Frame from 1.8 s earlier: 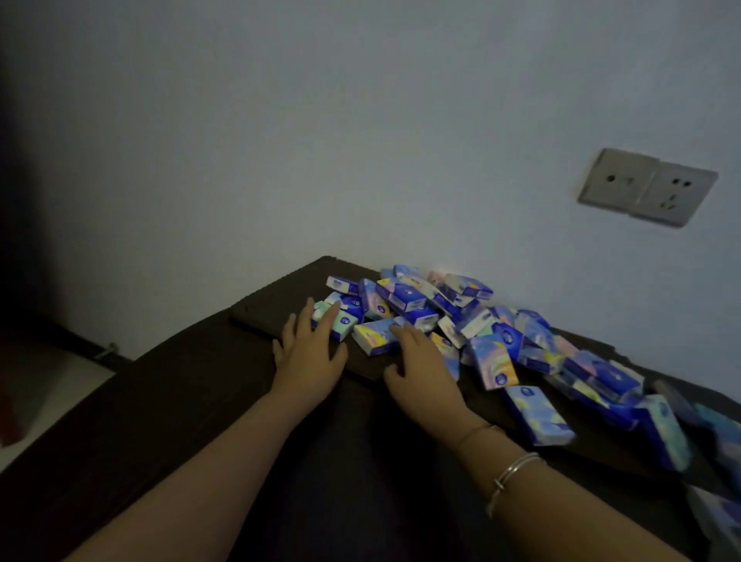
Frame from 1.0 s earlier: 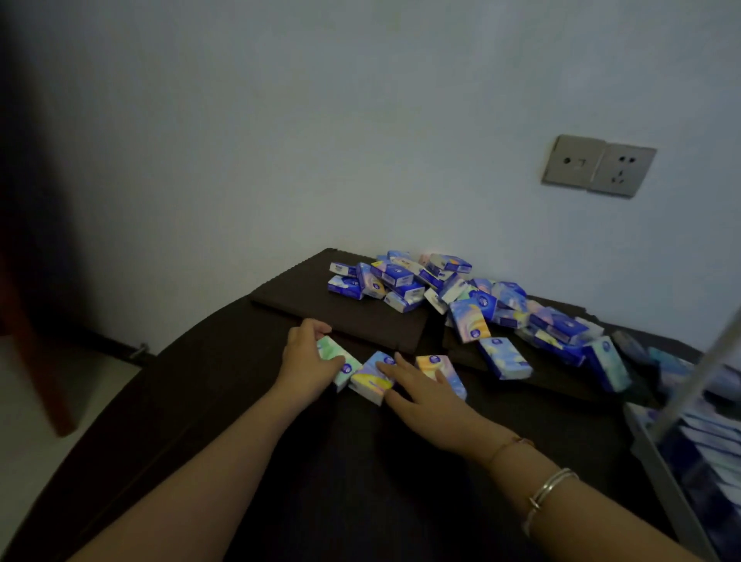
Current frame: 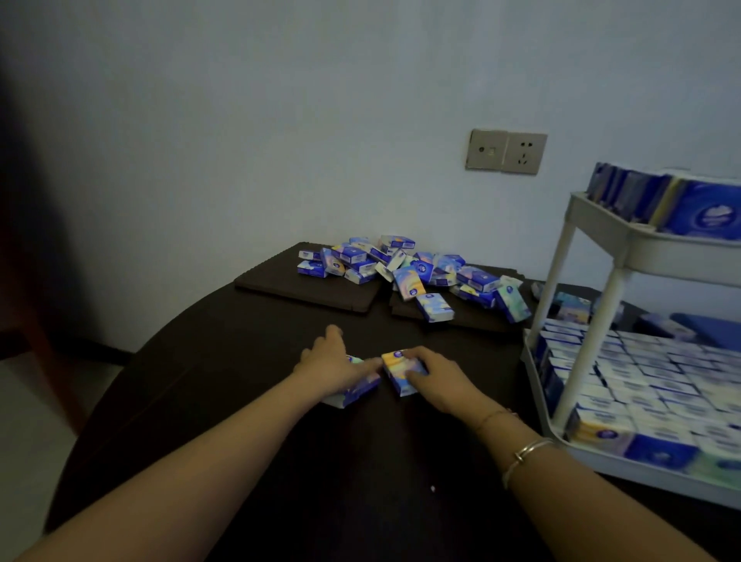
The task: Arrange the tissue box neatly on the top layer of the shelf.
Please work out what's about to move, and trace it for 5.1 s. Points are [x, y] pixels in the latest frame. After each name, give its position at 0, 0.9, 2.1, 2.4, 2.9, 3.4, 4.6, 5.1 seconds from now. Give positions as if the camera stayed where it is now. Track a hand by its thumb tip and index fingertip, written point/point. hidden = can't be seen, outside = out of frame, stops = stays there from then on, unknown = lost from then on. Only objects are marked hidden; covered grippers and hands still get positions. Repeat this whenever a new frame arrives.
green tissue pack: [347, 366] [399, 240] [740, 200] [726, 219] outside hidden hidden hidden
blue and yellow tissue pack: [354, 388] [416, 253] [740, 169] [720, 184] outside hidden hidden hidden
orange and blue tissue pack: [405, 371] [446, 255] [739, 163] [719, 176] [735, 162] hidden hidden hidden
orange and blue tissue pack: [409, 283] [409, 283] [409, 283] [409, 283] [409, 283] [409, 283] [379, 315] [369, 300]
light blue tissue pack: [435, 307] [435, 307] [435, 307] [435, 307] [435, 307] [435, 307] [405, 324] [430, 340]
left hand: [378, 359]/[337, 332] [429, 253]/[417, 219] [654, 163]/[665, 175] [641, 176]/[660, 178] [608, 138]/[606, 136] [381, 230]/[394, 227] [369, 321]/[373, 278] [373, 310]/[364, 280]
right hand: [409, 373]/[401, 354] [454, 240]/[442, 223] [729, 216]/[703, 172] [714, 227]/[704, 176] outside [435, 224]/[430, 198] [380, 326]/[375, 294] [418, 350]/[407, 319]

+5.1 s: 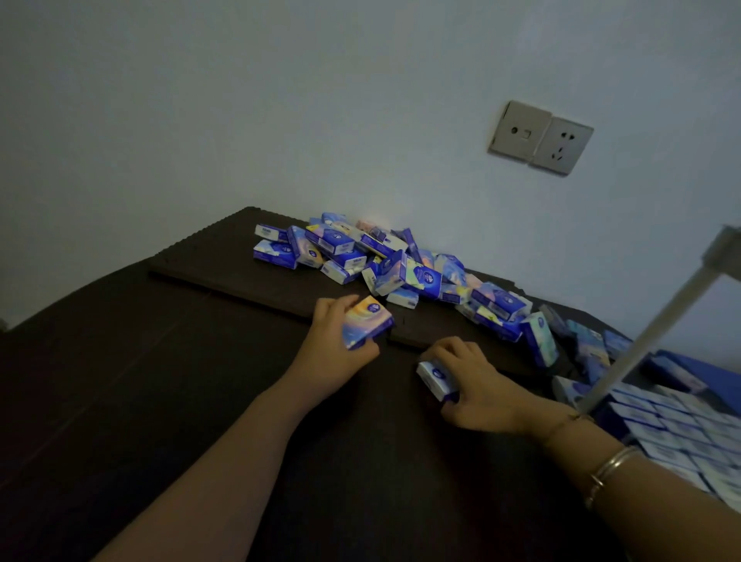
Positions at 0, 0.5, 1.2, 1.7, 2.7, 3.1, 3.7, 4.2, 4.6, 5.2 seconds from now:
orange and blue tissue pack: [366, 322] [361, 315] [341, 315] [497, 165] outside outside stops
light blue tissue pack: [438, 380] [374, 322] [355, 315] [514, 172] outside outside hidden hidden hidden hidden
dark blue tissue pack: [424, 279] [424, 279] [386, 281] [551, 173] outside outside hidden hidden hidden hidden
bunch of blue and pastel tissue packs: hidden hidden hidden hidden hidden hidden hidden [306, 239] [308, 244] [322, 257]
left hand: [375, 342]/[362, 292] [385, 332]/[365, 285] [372, 332]/[346, 285] [560, 220]/[480, 147] outside outside [596, 190]/[556, 203] [282, 271]/[265, 232] [317, 241]/[298, 206] [305, 273]/[303, 235]
right hand: [434, 406]/[417, 354] [394, 279]/[354, 297] [398, 297]/[386, 291] [592, 134]/[554, 144] outside outside outside [353, 272]/[355, 244] [319, 254]/[319, 219] [344, 263]/[350, 244]

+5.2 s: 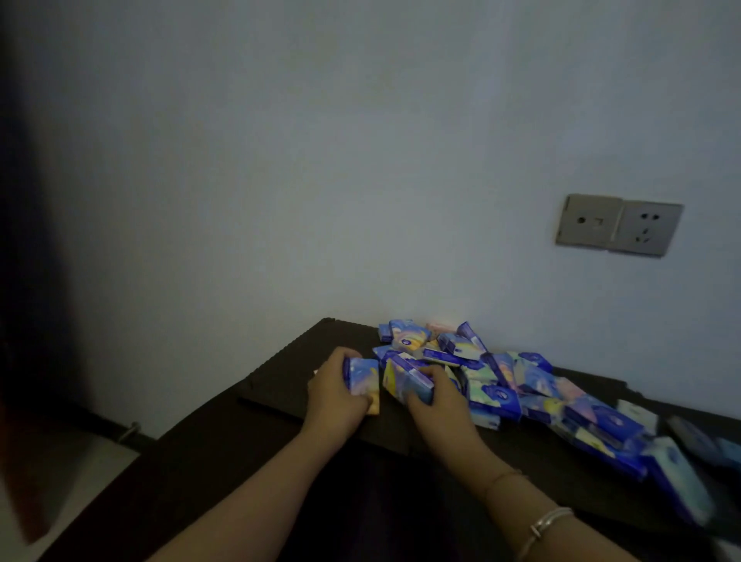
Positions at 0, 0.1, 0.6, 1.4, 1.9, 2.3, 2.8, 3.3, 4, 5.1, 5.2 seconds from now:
bunch of blue and pastel tissue packs: [384, 381] [388, 388] [575, 456] hidden hidden outside outside outside outside stops
dark blue tissue pack: hidden hidden hidden hidden hidden hidden hidden hidden [418, 461] [334, 384] [334, 389]
left hand: [369, 399]/[365, 360] [371, 404]/[361, 359] [616, 537]/[517, 401] unknown
right hand: [407, 388]/[413, 365] [414, 403]/[426, 378] [674, 458]/[648, 389] unknown

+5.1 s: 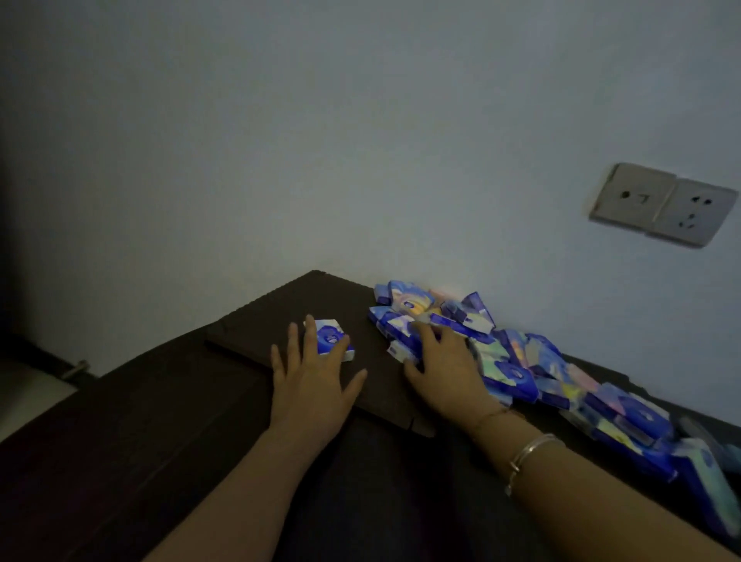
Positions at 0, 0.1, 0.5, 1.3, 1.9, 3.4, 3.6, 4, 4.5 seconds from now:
bunch of blue and white tissue packs: [404, 341] [404, 338] [388, 376] outside outside hidden hidden hidden hidden
dark blue tissue pack: [330, 338] [328, 344] [329, 354] outside outside hidden hidden hidden hidden
left hand: [365, 363]/[347, 322] [364, 364]/[341, 329] [346, 370]/[323, 331] outside outside/[531, 541] unknown
right hand: [403, 354]/[415, 314] [394, 346]/[415, 313] [368, 389]/[390, 350] outside outside unknown

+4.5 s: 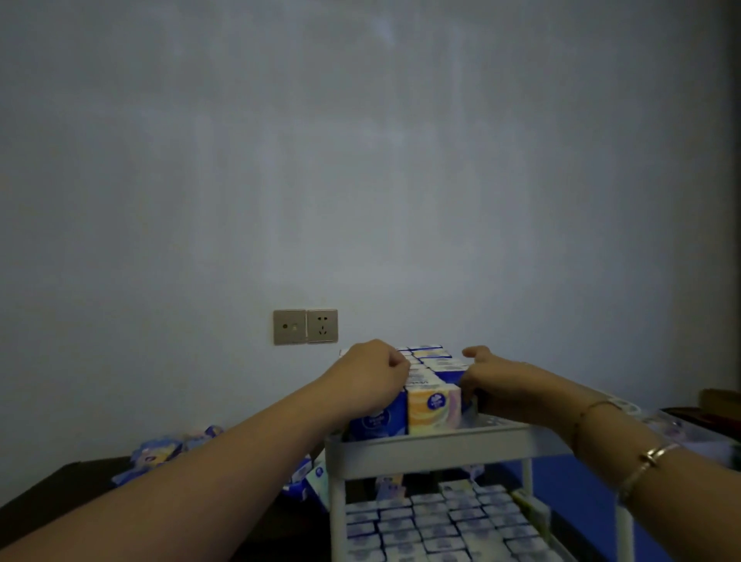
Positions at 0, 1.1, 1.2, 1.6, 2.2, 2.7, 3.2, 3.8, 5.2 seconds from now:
bunch of blue and orange tissue packs: hidden [112, 469] [112, 469] [112, 469] [130, 477] outside outside outside outside
bunch of yellow and blue tissue packs: hidden hidden hidden [165, 462] [176, 462] [149, 549] outside outside outside
left hand: [407, 357]/[411, 374] [52, 503]/[86, 486] [41, 528]/[69, 508] [117, 498]/[114, 459] [148, 494]/[148, 476] outside outside outside outside
right hand: [460, 396]/[453, 355] [134, 464]/[134, 436] [144, 494]/[152, 469] [164, 477]/[170, 437] [169, 467]/[176, 445] [140, 552]/[151, 531] outside outside outside

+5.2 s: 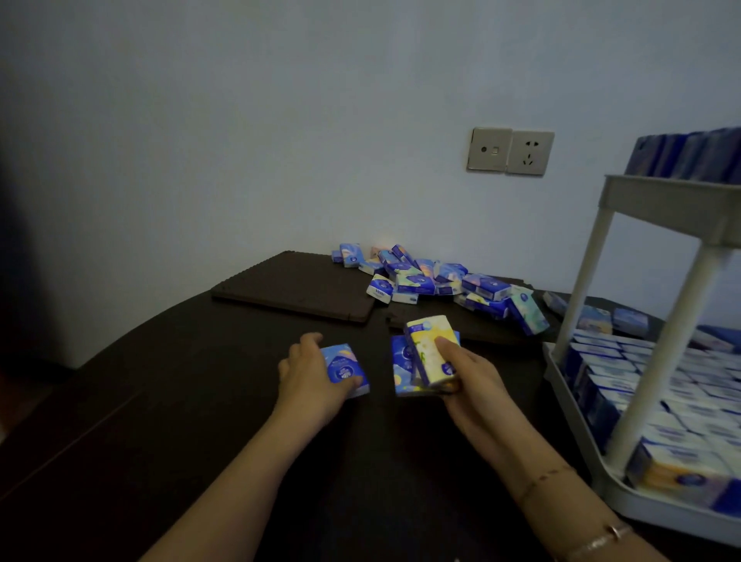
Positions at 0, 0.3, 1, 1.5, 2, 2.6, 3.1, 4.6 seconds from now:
bunch of blue and orange tissue packs: [344, 370] [377, 364] [441, 382] [622, 68] outside outside outside hidden
bunch of yellow and blue tissue packs: [431, 351] [424, 352] [453, 440] [613, 184] outside outside outside hidden
left hand: [359, 373]/[319, 331] [377, 372]/[369, 325] [479, 432]/[431, 356] outside/[594, 84] outside outside outside [364, 286]/[365, 260]
right hand: [431, 341]/[427, 342] [423, 339]/[412, 334] [460, 482]/[434, 379] [619, 215]/[593, 107] outside outside outside [405, 292]/[410, 258]

